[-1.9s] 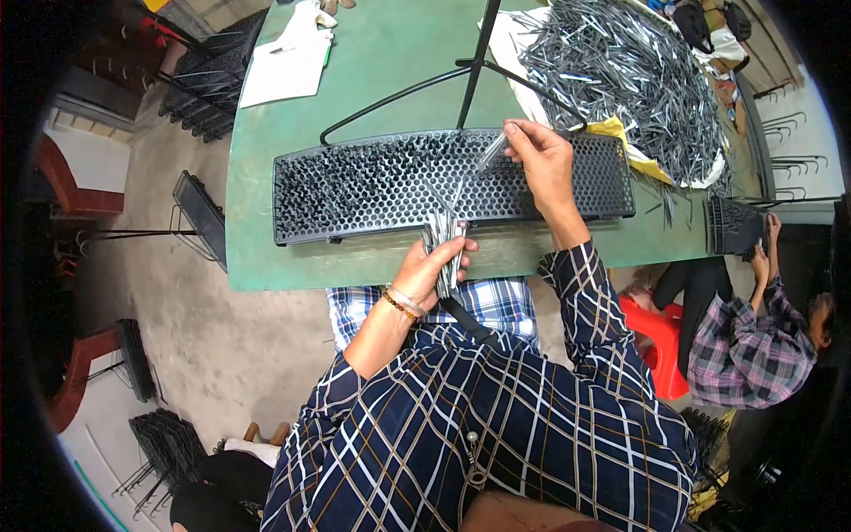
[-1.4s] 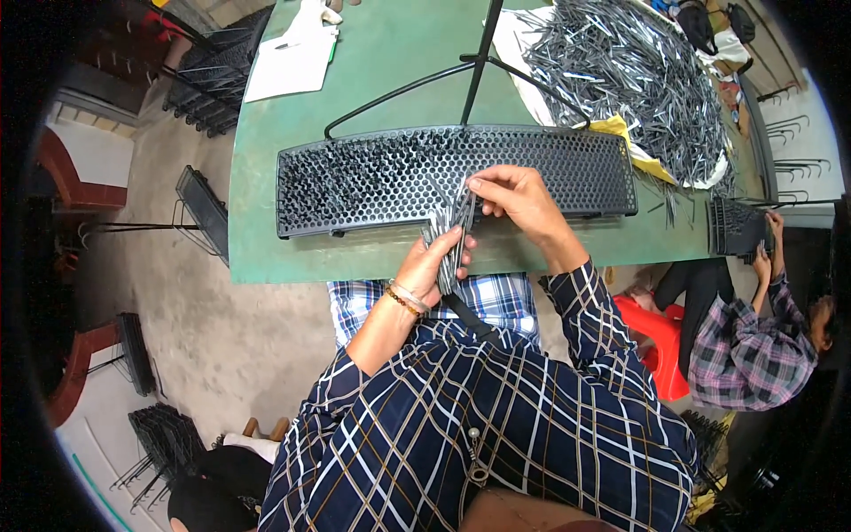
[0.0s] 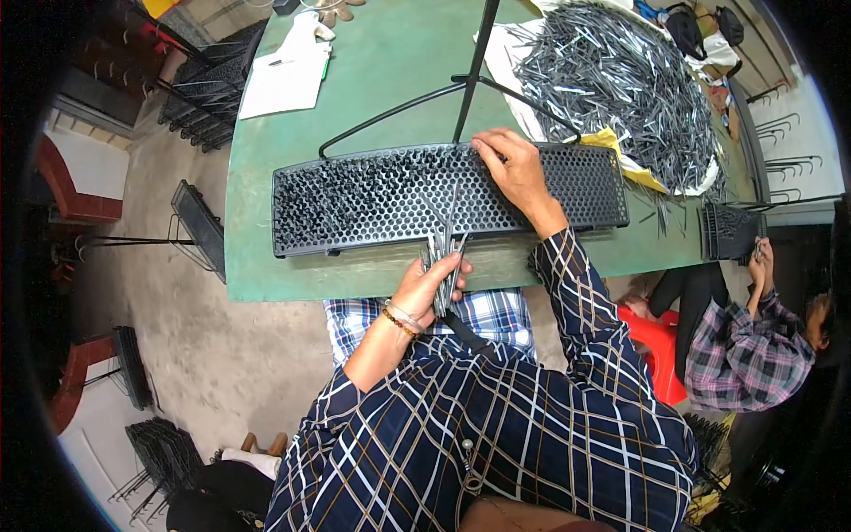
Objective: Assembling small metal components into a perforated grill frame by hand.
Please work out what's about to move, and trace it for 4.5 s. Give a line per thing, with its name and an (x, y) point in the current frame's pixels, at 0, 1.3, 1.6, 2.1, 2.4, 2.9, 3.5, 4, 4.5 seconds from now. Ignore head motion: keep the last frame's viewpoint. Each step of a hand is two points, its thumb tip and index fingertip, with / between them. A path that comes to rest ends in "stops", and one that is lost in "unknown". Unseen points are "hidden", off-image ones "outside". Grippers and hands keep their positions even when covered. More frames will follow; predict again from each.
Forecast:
bundle of thin metal strips: (443, 270) (421, 268) (430, 257) (430, 260) (430, 260) (435, 260) (423, 255) (434, 259) (435, 264)
left hand: (455, 256)/(461, 260) (428, 252)/(434, 251) (439, 241)/(448, 241) (439, 243)/(449, 243) (441, 246)/(451, 246) (445, 247)/(451, 245) (434, 243)/(440, 240) (444, 244)/(454, 243) (445, 248)/(453, 244)
right hand: (480, 146)/(480, 140) (465, 230)/(459, 219) (495, 172)/(492, 164) (494, 161)/(492, 155) (481, 147)/(478, 148) (465, 151)/(460, 151) (472, 240)/(463, 218) (484, 155)/(485, 143) (470, 159)/(470, 151)

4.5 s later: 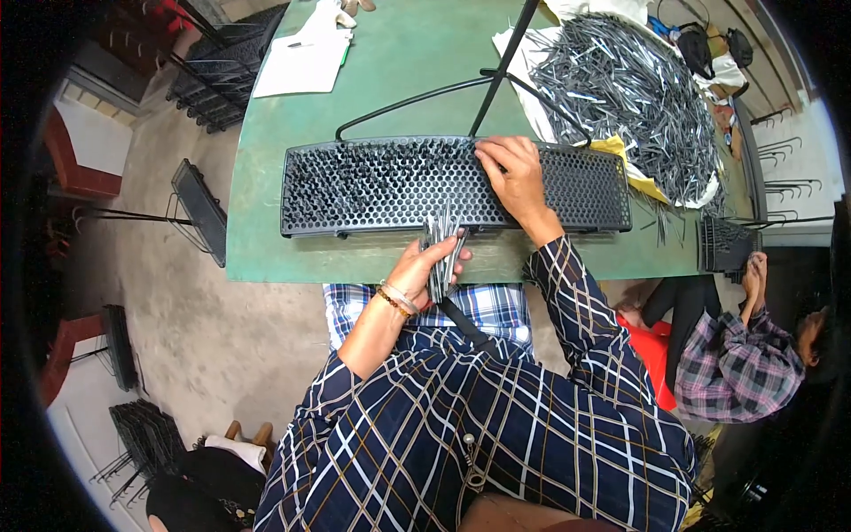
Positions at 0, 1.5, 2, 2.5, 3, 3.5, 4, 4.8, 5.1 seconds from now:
bundle of thin metal strips: (441, 255) (444, 253) (449, 250) (448, 255) (444, 252) (448, 257) (439, 255) (406, 265) (429, 253)
left hand: (453, 240)/(461, 237) (458, 242)/(462, 240) (462, 245)/(466, 239) (461, 246)/(465, 246) (462, 250)/(465, 236) (465, 255)/(471, 253) (457, 253)/(461, 252) (416, 252)/(423, 241) (442, 242)/(449, 236)
right hand: (484, 154)/(485, 147) (468, 157)/(469, 146) (464, 197)/(461, 200) (486, 144)/(488, 138) (474, 161)/(478, 150) (478, 147)/(478, 140) (461, 160)/(462, 150) (460, 232)/(456, 212) (485, 181)/(486, 163)

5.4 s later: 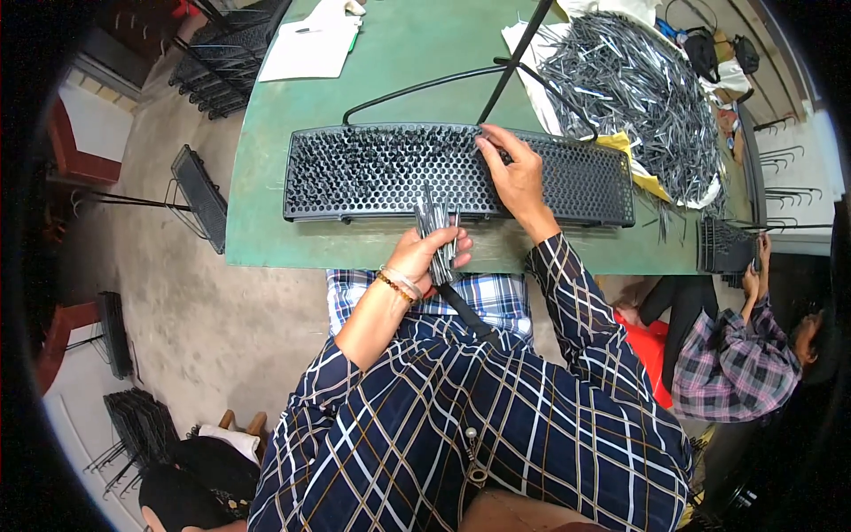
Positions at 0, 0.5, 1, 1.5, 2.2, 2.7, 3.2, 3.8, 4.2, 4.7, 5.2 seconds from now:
bundle of thin metal strips: (437, 239) (439, 235) (437, 239) (438, 240) (431, 233) (432, 238) (426, 231) (428, 234) (431, 238) (423, 230) (430, 233)
left hand: (455, 229)/(457, 225) (457, 236)/(460, 228) (455, 235)/(458, 236) (455, 234)/(459, 227) (449, 222)/(453, 213) (450, 230)/(452, 218) (444, 216)/(445, 208) (449, 226)/(450, 219) (454, 231)/(455, 223) (442, 218)/(442, 215) (449, 223)/(447, 232)
right hand: (485, 143)/(490, 129) (453, 175)/(449, 170) (467, 141)/(469, 131) (449, 152)/(450, 139) (457, 196)/(454, 201) (474, 139)/(475, 131) (463, 167)/(458, 164) (478, 148)/(475, 143) (468, 145)/(468, 139) (454, 168)/(447, 163) (452, 197)/(447, 196)

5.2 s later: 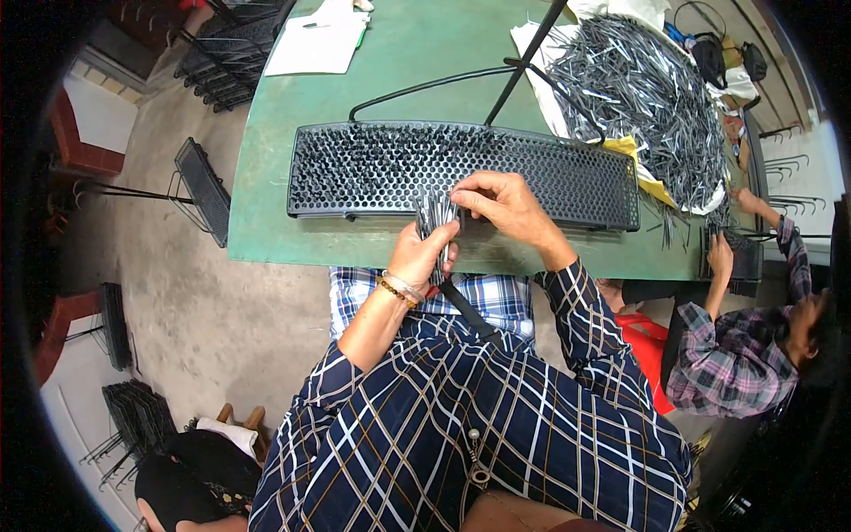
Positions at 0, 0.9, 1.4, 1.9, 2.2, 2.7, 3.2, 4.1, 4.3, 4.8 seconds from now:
right hand: (459, 198)/(454, 196) (476, 144)/(474, 139) (470, 151)/(466, 146) (474, 157)/(474, 149) (457, 189)/(457, 191) (455, 143)/(454, 136) (448, 155)/(448, 147) (478, 151)/(475, 150) (476, 139)/(474, 135) (464, 156)/(464, 151)

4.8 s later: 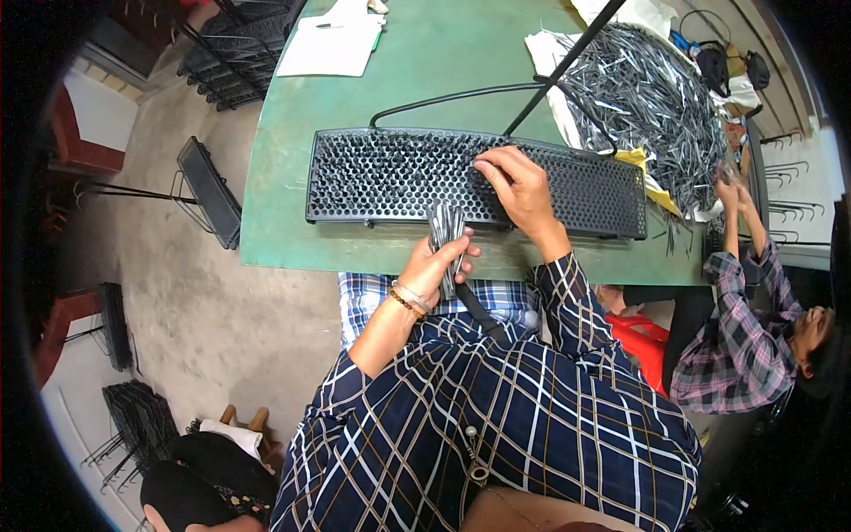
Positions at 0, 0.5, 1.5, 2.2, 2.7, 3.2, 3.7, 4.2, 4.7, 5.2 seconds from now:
left hand: (467, 239)/(471, 233) (466, 236)/(470, 230) (466, 235)/(470, 231) (458, 229)/(466, 229) (457, 227)/(462, 225) (458, 231)/(461, 229) (457, 229)/(460, 229) (453, 227)/(458, 229) (456, 233)/(457, 235) (457, 233)/(457, 237)
right hand: (484, 166)/(484, 160) (477, 170)/(479, 160) (463, 201)/(464, 207) (466, 205)/(464, 200) (469, 210)/(468, 198) (473, 209)/(469, 201) (472, 208)/(466, 202) (482, 194)/(474, 190) (455, 159)/(452, 151) (450, 167)/(447, 153)

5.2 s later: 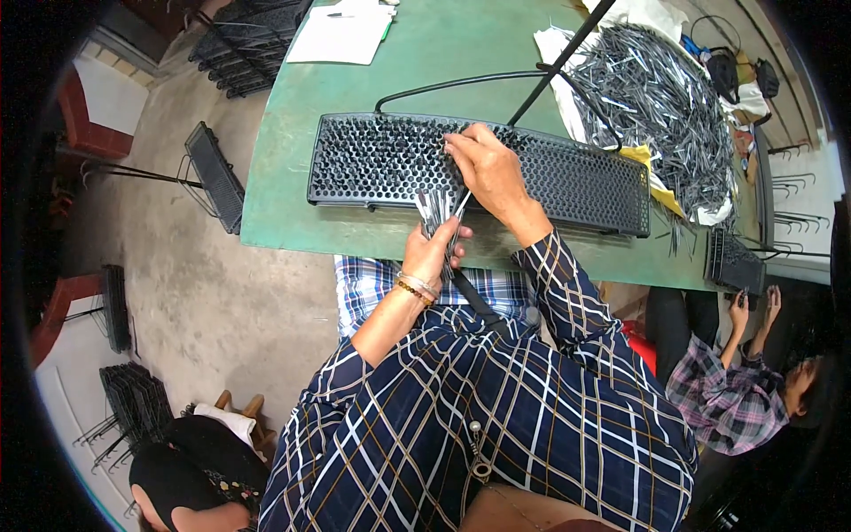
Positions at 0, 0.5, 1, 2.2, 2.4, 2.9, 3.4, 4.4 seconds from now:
right hand: (451, 155)/(448, 141) (462, 157)/(459, 143) (455, 161)/(451, 149) (477, 149)/(477, 142) (475, 153)/(475, 146) (467, 164)/(469, 155) (465, 180)/(464, 176) (469, 169)/(469, 173)

